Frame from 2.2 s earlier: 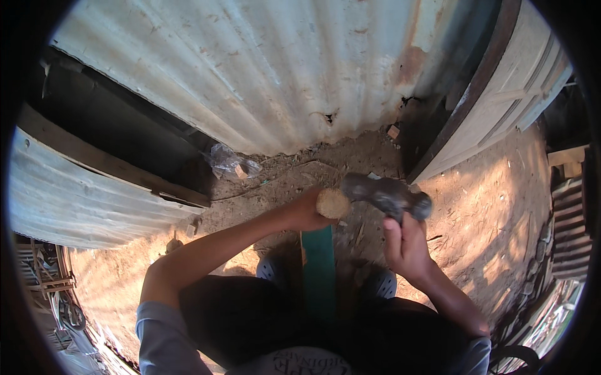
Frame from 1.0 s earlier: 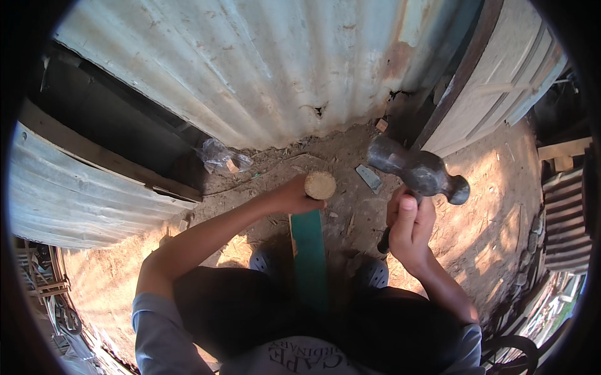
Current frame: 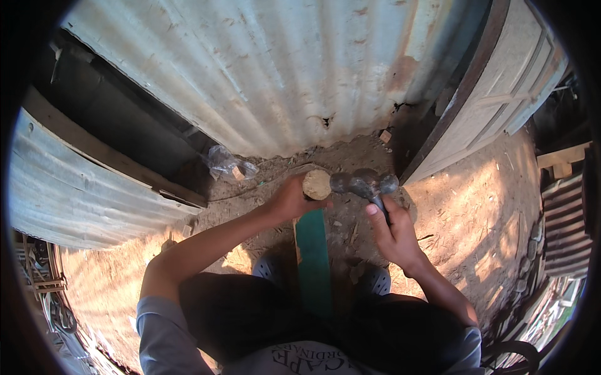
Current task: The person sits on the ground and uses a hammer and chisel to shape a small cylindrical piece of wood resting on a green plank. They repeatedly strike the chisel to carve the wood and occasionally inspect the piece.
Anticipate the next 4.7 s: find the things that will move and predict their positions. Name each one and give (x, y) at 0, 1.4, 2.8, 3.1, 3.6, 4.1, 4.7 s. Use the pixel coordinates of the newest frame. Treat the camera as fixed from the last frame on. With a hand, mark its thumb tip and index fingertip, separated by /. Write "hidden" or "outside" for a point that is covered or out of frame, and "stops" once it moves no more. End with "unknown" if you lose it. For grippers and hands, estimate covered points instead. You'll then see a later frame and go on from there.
ball-peen hammer with black handle: (374, 195) (422, 162) (380, 225) (390, 221) (410, 219) (443, 227) (462, 236)
chisel with wooden handle: (315, 188) (337, 191) (281, 215) (299, 212) (338, 203) (370, 236) (368, 235)
left hand: (331, 204)/(325, 184) (345, 203)/(343, 191) (314, 211)/(292, 206) (322, 211)/(304, 206) (359, 211)/(347, 201) (385, 256)/(387, 238) (381, 256)/(383, 238)
right hand: (371, 205)/(372, 209) (417, 172)/(407, 185) (375, 232)/(379, 230) (385, 226)/(387, 228) (405, 226)/(401, 228) (437, 229)/(434, 241) (458, 239)/(448, 244)

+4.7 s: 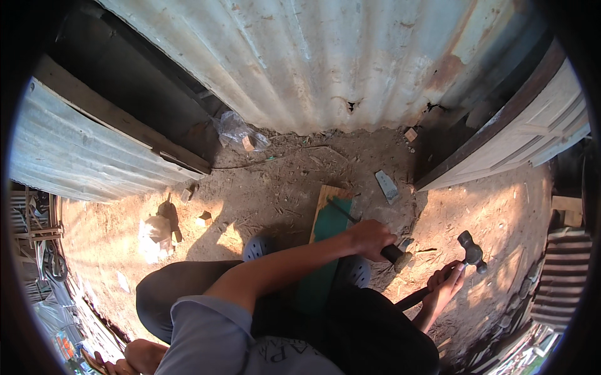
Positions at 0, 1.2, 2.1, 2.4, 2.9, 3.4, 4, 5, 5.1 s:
ball-peen hammer with black handle: (467, 262) (441, 264) (433, 261) (439, 262) (436, 264) (440, 266) (461, 226) (390, 130) (411, 131)
chisel with wooden handle: (372, 235) (378, 229) (379, 226) (372, 237) (346, 244) (352, 244) (352, 216) (332, 168) (336, 169)
left hand: (380, 261)/(386, 242) (393, 249)/(390, 234) (394, 242)/(389, 230) (380, 256)/(379, 246) (347, 271)/(350, 266) (352, 272)/(357, 264) (349, 231)/(357, 217) (336, 185)/(336, 178) (339, 187)/(339, 179)
right hand: (462, 264)/(451, 267) (440, 273)/(429, 279) (431, 266)/(422, 274) (435, 266)/(424, 274) (432, 268)/(422, 278) (435, 270)/(426, 277) (456, 231)/(450, 243) (387, 148)/(396, 147) (390, 153)/(396, 148)

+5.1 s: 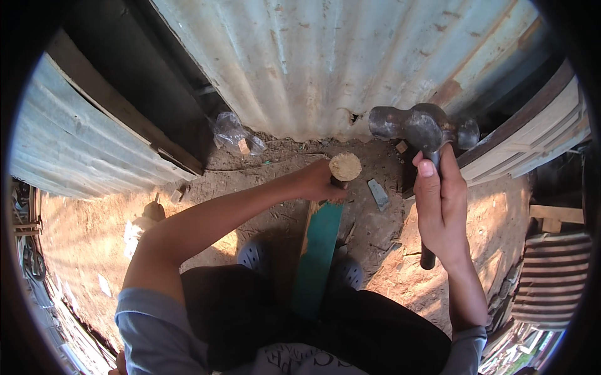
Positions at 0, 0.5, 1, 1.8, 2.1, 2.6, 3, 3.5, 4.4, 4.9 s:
ball-peen hammer with black handle: (429, 150) (404, 177) (389, 176) (384, 154) (382, 134) (376, 124) (373, 126) (383, 120) (392, 107) (441, 154)
chisel with wooden handle: (340, 176) (343, 165) (347, 162) (336, 153) (330, 149) (332, 150) (332, 152) (332, 146) (338, 152) (353, 156)
left hand: (342, 193)/(343, 186) (355, 189)/(351, 164) (362, 193)/(364, 157) (348, 169)/(341, 157) (346, 147)/(338, 147) (345, 144)/(336, 145) (347, 144)/(339, 143) (345, 147)/(335, 146) (350, 166)/(343, 167) (366, 164)/(357, 163)
right hand: (412, 167)/(414, 163) (402, 188)/(404, 181) (388, 188)/(392, 184) (386, 162)/(385, 163) (382, 143)/(385, 151) (378, 131)/(381, 140) (376, 132)/(377, 140) (383, 126)/(384, 135) (396, 111)/(398, 116) (439, 160)/(433, 163)

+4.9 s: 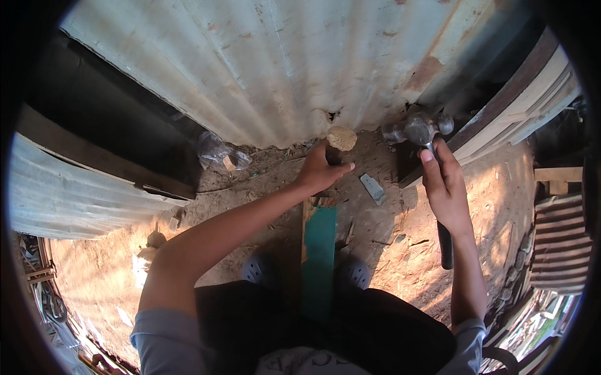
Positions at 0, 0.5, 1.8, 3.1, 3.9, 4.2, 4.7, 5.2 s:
ball-peen hammer with black handle: (426, 144) (449, 230) (455, 279) (432, 282) (422, 276) (440, 277) stops
chisel with wooden handle: (334, 157) (377, 223) (374, 244) (377, 241) (368, 233) (370, 241) (362, 248) (351, 245)
left hand: (350, 164)/(341, 164) (395, 241)/(400, 222) (383, 263)/(393, 243) (390, 258)/(395, 236) (379, 248)/(381, 237) (381, 255)/(384, 245) (371, 265)/(376, 256) (358, 265)/(365, 255)
right hand: (423, 152)/(418, 154) (449, 232)/(439, 233) (453, 282)/(444, 281) (429, 284)/(420, 288) (421, 280)/(416, 282) (438, 278)/(432, 276) (439, 283)/(434, 281) (436, 281)/(427, 284)

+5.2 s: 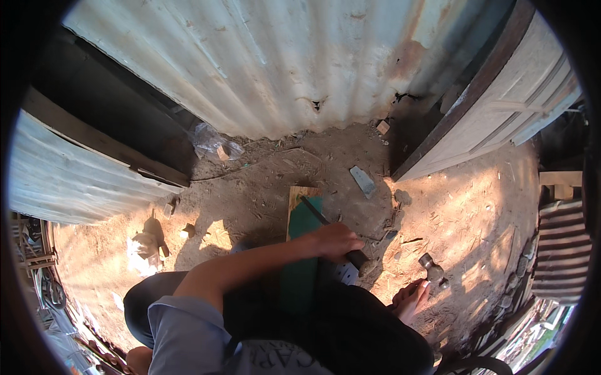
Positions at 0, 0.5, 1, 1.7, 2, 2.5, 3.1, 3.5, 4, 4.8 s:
ball-peen hammer with black handle: (430, 279) (400, 240) (326, 250) (327, 263) stops
chisel with wooden handle: (337, 237) (306, 195) (241, 198) (239, 193) (238, 192) (238, 192) (233, 196) (231, 201) stops
left hand: (344, 259)/(351, 249) (300, 208)/(305, 192) (250, 210)/(253, 202) (248, 204)/(251, 196) (248, 203)/(250, 197) (245, 202)/(249, 195) (242, 206)/(244, 201) (240, 213)/(240, 207) stops
right hand: (426, 281)/(417, 284) (395, 250)/(396, 249) (329, 258)/(323, 250) (319, 214)/(317, 209) (315, 211)/(313, 207) (321, 202)/(322, 198) (364, 212)/(361, 212) (326, 274)/(334, 260) (334, 273)/(339, 261) (333, 271)/(338, 259)

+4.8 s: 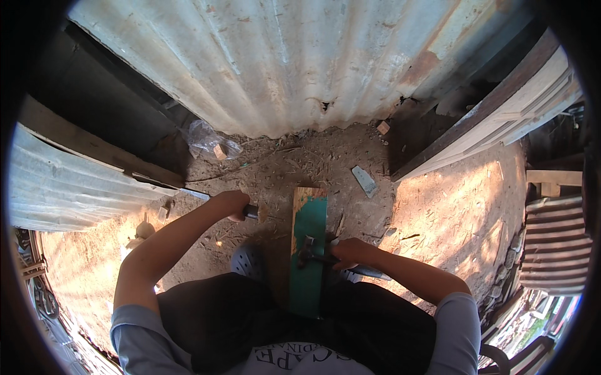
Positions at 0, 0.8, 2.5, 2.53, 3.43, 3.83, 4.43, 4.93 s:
ball-peen hammer with black handle: (329, 260) (328, 259) (328, 258) (327, 258) (327, 258) (327, 258) (323, 253) (325, 246)
right hand: (337, 269)/(341, 257) (337, 268)/(341, 258) (338, 268)/(341, 258) (338, 268)/(341, 258) (338, 268)/(341, 258) (338, 267)/(341, 257) (328, 266)/(328, 255) (325, 258)/(326, 248)

